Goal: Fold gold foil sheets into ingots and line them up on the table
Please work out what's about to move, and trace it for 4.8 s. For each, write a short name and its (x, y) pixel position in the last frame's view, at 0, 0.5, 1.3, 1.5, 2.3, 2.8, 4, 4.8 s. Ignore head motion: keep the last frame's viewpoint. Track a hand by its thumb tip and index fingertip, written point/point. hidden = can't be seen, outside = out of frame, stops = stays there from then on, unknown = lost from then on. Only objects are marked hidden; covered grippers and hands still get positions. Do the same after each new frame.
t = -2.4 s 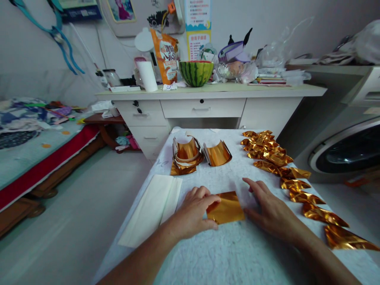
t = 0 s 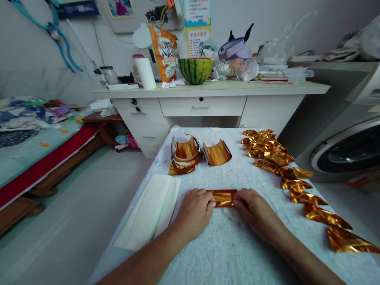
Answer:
left hand: (213, 202)/(213, 207) (211, 202)/(211, 207) (210, 203)/(211, 204) (209, 203)/(211, 203) (208, 204)/(210, 204) (204, 205)/(210, 204) (207, 203)/(209, 203) (210, 203)/(208, 204)
right hand: (234, 200)/(235, 207) (234, 200)/(235, 207) (235, 201)/(236, 206) (235, 201)/(236, 206) (226, 203)/(226, 206) (215, 202)/(225, 199) (237, 201)/(238, 204) (236, 200)/(233, 199)

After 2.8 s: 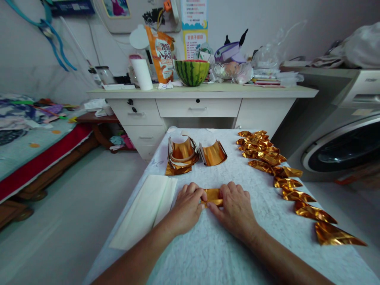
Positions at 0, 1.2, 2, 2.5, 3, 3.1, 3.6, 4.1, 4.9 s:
right hand: (211, 201)/(221, 198) (232, 200)/(233, 203) (231, 199)/(229, 198) (223, 201)/(222, 203) (225, 199)/(223, 204) (225, 200)/(223, 204) (218, 199)/(221, 199) (223, 200)/(222, 187) (237, 195)/(234, 176)

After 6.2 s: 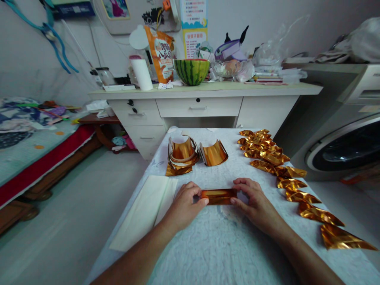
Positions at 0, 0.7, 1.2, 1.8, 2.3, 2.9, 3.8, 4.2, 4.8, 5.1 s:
gold foil sheet with white backing: (217, 196) (216, 199) (216, 193) (220, 191) (221, 192) (236, 186) (217, 194) (222, 200) (220, 204) (220, 208)
left hand: (205, 199)/(201, 201) (204, 204)/(205, 188) (205, 199)/(205, 199) (209, 197)/(208, 195) (210, 202)/(208, 200) (209, 199)/(207, 190) (211, 204)/(213, 209) (207, 204)/(211, 208) (201, 197)/(209, 200) (204, 204)/(213, 209)
right hand: (232, 198)/(230, 191) (232, 207)/(229, 191) (231, 205)/(230, 191) (235, 198)/(230, 184) (232, 197)/(229, 195) (245, 187)/(243, 188) (225, 206)/(218, 202) (235, 200)/(228, 180) (231, 206)/(223, 201) (239, 212)/(225, 210)

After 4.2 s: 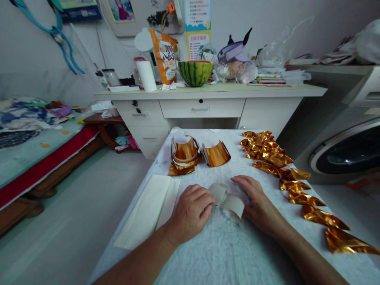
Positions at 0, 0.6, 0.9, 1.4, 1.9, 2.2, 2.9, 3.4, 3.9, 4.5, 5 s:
gold foil sheet with white backing: (224, 200) (223, 205) (223, 209) (224, 212) (224, 212) (224, 206) (224, 204) stops
left hand: (210, 204)/(213, 208) (203, 197)/(212, 201) (207, 205)/(216, 210) (224, 251)/(219, 217) (232, 250)/(221, 219) (224, 221)/(221, 222) (218, 214)/(215, 222) (215, 214)/(215, 218) (216, 211)/(221, 209) (215, 209)/(220, 208) (214, 208)/(219, 209)
right hand: (238, 201)/(230, 181) (233, 206)/(226, 201) (242, 213)/(228, 211) (247, 223)/(232, 213) (240, 219)/(231, 216) (239, 219)/(232, 217) (236, 202)/(238, 210) (238, 203)/(239, 205) (237, 201)/(239, 204) (239, 198)/(238, 201) (237, 197)/(240, 203)

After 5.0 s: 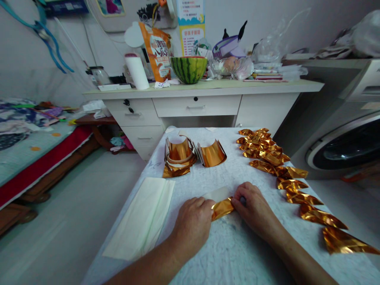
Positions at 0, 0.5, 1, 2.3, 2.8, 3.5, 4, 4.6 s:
left hand: (209, 210)/(215, 211) (208, 211)/(213, 210) (208, 207)/(213, 210) (215, 220)/(221, 216) (203, 204)/(210, 206) (203, 211)/(205, 204) (204, 210)/(205, 209) (202, 210)/(204, 212)
right hand: (233, 198)/(236, 205) (233, 199)/(234, 203) (234, 198)/(235, 204) (226, 200)/(225, 204) (219, 207)/(224, 202) (211, 213)/(224, 203) stops

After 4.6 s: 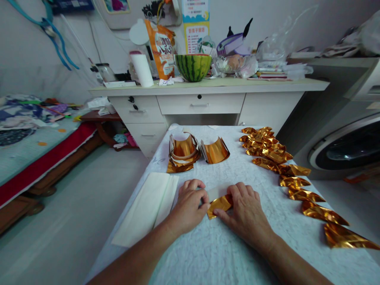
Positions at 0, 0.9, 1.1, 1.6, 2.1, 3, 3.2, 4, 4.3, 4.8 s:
left hand: (206, 204)/(208, 206) (220, 214)/(229, 207) (220, 216)/(229, 207) (218, 214)/(231, 206) (220, 213)/(231, 207) (214, 216)/(211, 214) (215, 215)/(211, 214) (214, 215)/(211, 213) (216, 223)/(211, 212) (210, 204)/(212, 209)
right hand: (216, 208)/(227, 198) (228, 201)/(236, 191) (234, 196)/(237, 196) (233, 193)/(236, 196) (233, 196)/(229, 199) (216, 208)/(227, 201) (215, 208)/(226, 200) (239, 194)/(246, 185) (236, 197)/(238, 192) (236, 200)/(227, 198)

